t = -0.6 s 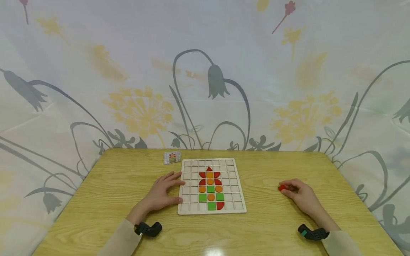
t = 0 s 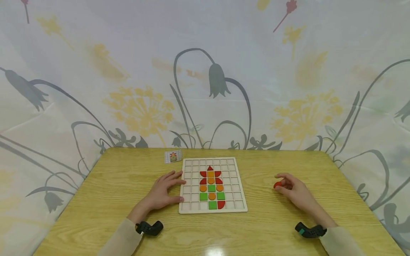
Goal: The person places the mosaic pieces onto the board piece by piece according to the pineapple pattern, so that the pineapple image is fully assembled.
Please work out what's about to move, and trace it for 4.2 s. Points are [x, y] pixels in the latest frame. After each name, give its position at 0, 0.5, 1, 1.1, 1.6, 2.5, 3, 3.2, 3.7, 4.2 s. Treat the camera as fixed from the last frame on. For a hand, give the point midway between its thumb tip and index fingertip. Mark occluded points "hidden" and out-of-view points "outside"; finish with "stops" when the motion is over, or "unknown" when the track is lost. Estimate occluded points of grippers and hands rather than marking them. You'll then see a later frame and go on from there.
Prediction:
red quarter-circle mosaic piece: [278, 185] [247, 190] [224, 197] [220, 198] [210, 198] [204, 204] [202, 205] [203, 203] [203, 204] hidden
right hand: [275, 183] [246, 190] [223, 197] [220, 198] [212, 200] [202, 203] [200, 204] stops

